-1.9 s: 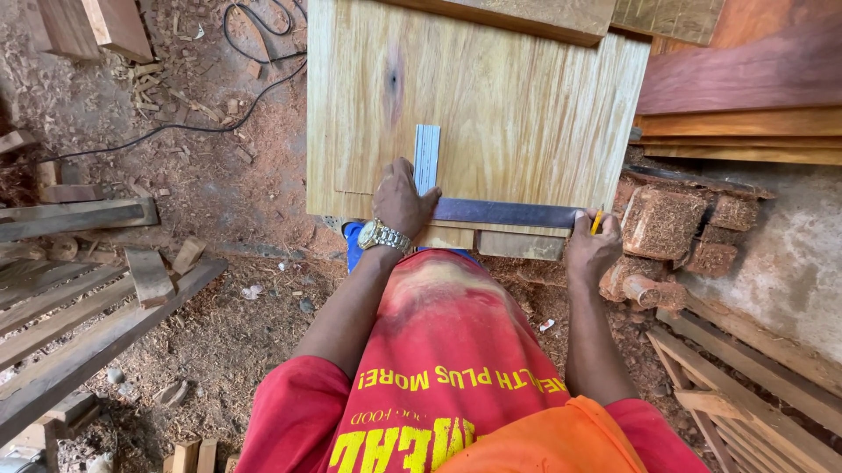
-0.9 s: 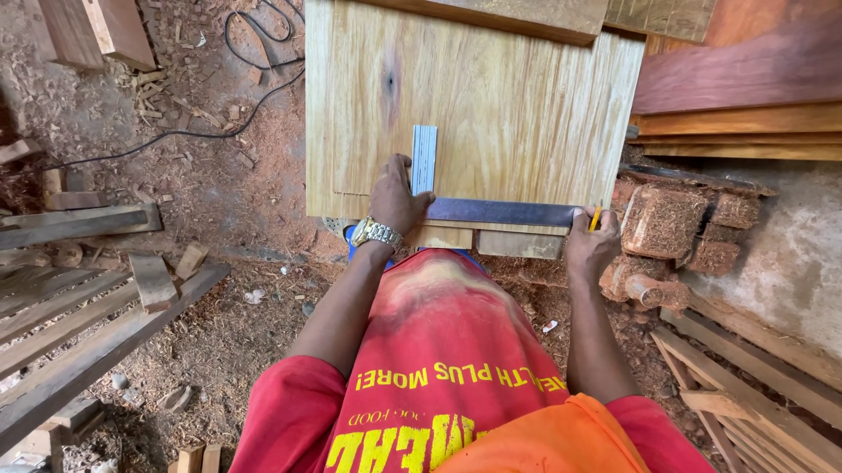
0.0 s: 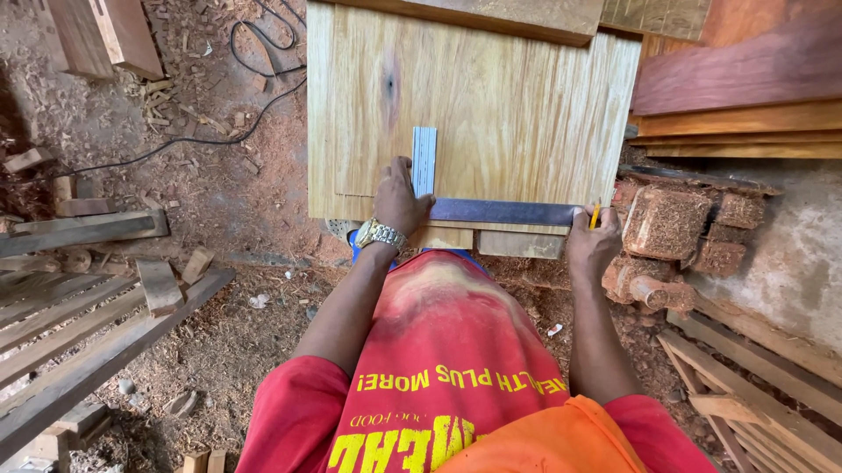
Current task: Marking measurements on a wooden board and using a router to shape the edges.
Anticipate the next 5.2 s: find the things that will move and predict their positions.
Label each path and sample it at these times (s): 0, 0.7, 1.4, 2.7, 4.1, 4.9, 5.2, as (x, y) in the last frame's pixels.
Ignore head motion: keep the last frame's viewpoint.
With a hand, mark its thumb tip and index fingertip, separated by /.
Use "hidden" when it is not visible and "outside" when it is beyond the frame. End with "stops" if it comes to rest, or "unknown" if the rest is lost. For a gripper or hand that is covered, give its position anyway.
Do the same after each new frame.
metal try square: (471, 210) (471, 209) (466, 208) (460, 207) (421, 223) (380, 214) (383, 215)
yellow pencil: (595, 217) (594, 214) (497, 192) (478, 191) (475, 185) (493, 185) (498, 187)
left hand: (432, 199)/(407, 164) (431, 197)/(406, 162) (432, 197)/(406, 162) (430, 196)/(406, 160) (389, 224)/(401, 209) (348, 225)/(352, 202) (347, 225)/(352, 201)
right hand: (583, 212)/(591, 215) (583, 209)/(588, 210) (493, 189)/(489, 193) (469, 197)/(471, 191) (462, 193)/(478, 193) (479, 193)/(487, 193) (486, 195)/(491, 196)

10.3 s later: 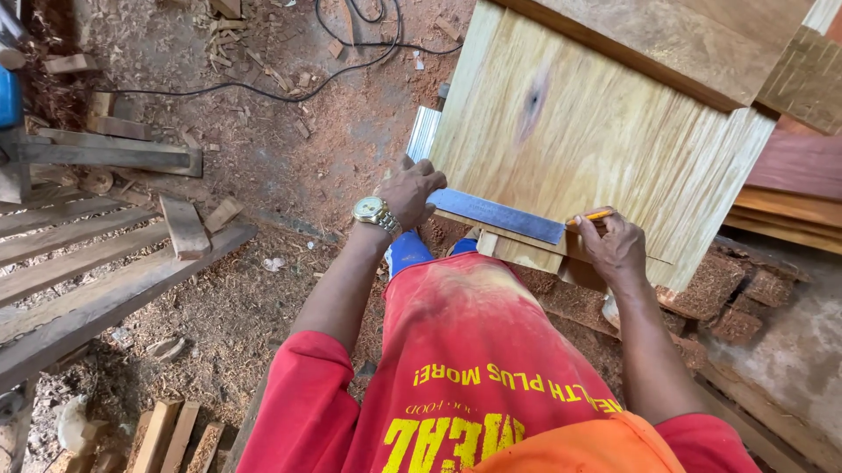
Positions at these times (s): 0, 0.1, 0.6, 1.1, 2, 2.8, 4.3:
metal try square: (467, 206) (467, 205) (463, 199) (468, 198) (475, 197) (475, 195) (551, 170)
yellow pencil: (592, 217) (592, 215) (587, 216) (594, 235) (580, 246) (576, 242) (584, 250)
left hand: (429, 208)/(442, 186) (429, 208)/(441, 185) (427, 200)/(439, 181) (428, 197)/(438, 178) (435, 195)/(443, 178) (435, 192)/(442, 175) (513, 222)/(537, 205)
right hand: (585, 216)/(582, 217) (586, 215)/(582, 215) (580, 216)/(582, 222) (583, 228)/(590, 235) (574, 237)/(579, 236) (571, 233)/(574, 234) (569, 236)/(561, 249)

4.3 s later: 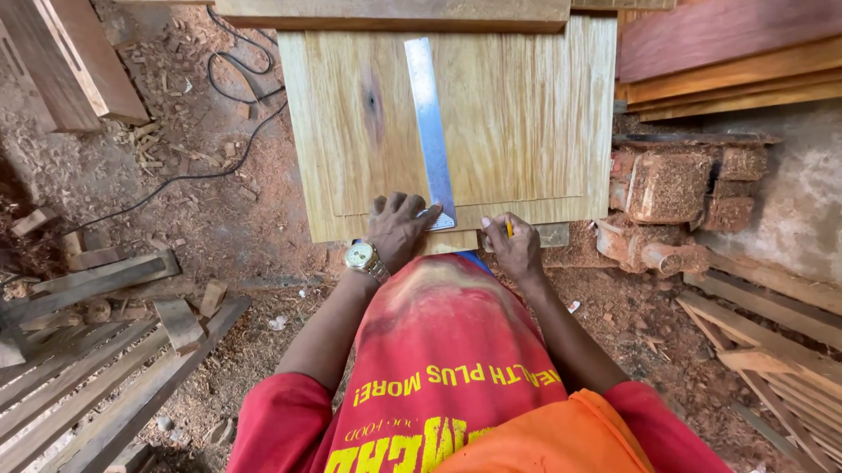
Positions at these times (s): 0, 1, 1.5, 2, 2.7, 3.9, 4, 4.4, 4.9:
metal try square: (437, 171) (443, 175) (444, 174) (444, 173) (446, 173) outside outside outside outside
yellow pencil: (509, 227) (492, 227) (488, 227) (481, 226) (481, 221) (493, 71) (482, 63) (470, 76) outside
left hand: (425, 233)/(440, 208) (426, 230)/(444, 210) (425, 230)/(444, 211) (428, 230)/(446, 211) (428, 228)/(449, 212) outside outside outside outside
right hand: (489, 220)/(490, 235) (500, 210)/(484, 219) (478, 225)/(480, 220) (471, 223)/(471, 214) (473, 220)/(474, 211) (453, 110)/(489, 59) (441, 119)/(478, 53) (430, 131)/(463, 63) outside

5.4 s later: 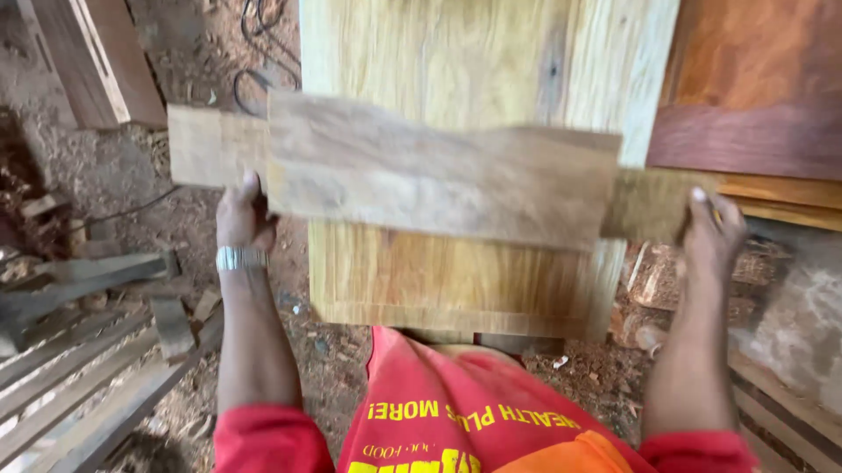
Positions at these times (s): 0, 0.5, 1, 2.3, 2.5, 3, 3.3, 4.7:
yellow pencil: hidden hidden hidden (299, 373) (325, 324) (326, 292) (337, 319) outside
brown curved wooden rail: (441, 177) (467, 335) (479, 330) (366, 361) stops
left hand: (249, 174)/(249, 165) (299, 347)/(298, 346) (310, 339)/(308, 335) outside/(367, 470) (358, 462)/(365, 457) (240, 439)/(236, 431) (287, 406)/(289, 393) (524, 264)/(511, 188)
right hand: (694, 196)/(703, 194) (745, 336)/(733, 346) (744, 337)/(731, 346) (308, 380)/(304, 379) (322, 345)/(319, 327) (330, 337)/(326, 293) (330, 368)/(332, 310) outside

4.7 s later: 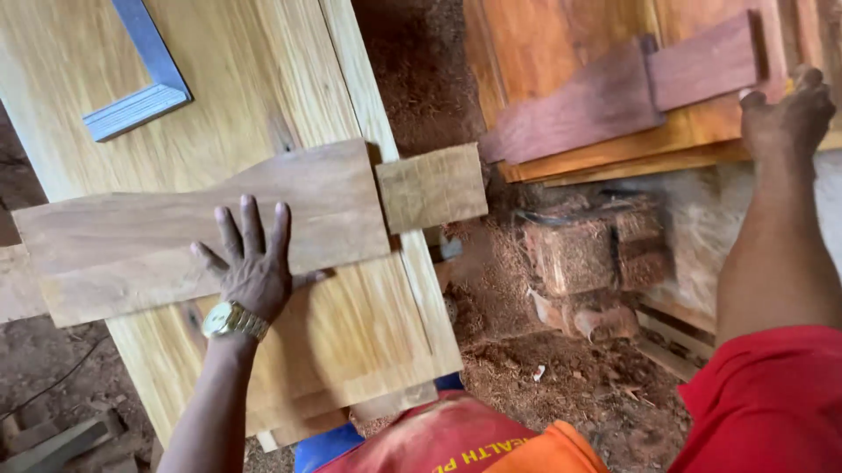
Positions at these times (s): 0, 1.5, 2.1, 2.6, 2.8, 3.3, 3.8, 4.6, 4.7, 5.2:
yellow pencil: (789, 87) hidden hidden (469, 415) (464, 424) (452, 446) (441, 467) (408, 462) (405, 462) (412, 456)
purple curved wooden rail: (581, 108) (678, 375) (361, 341) outside outside outside outside outside stops
left hand: (325, 272)/(279, 203) (601, 440)/(566, 317) (378, 370)/(442, 371) outside outside outside outside outside stops

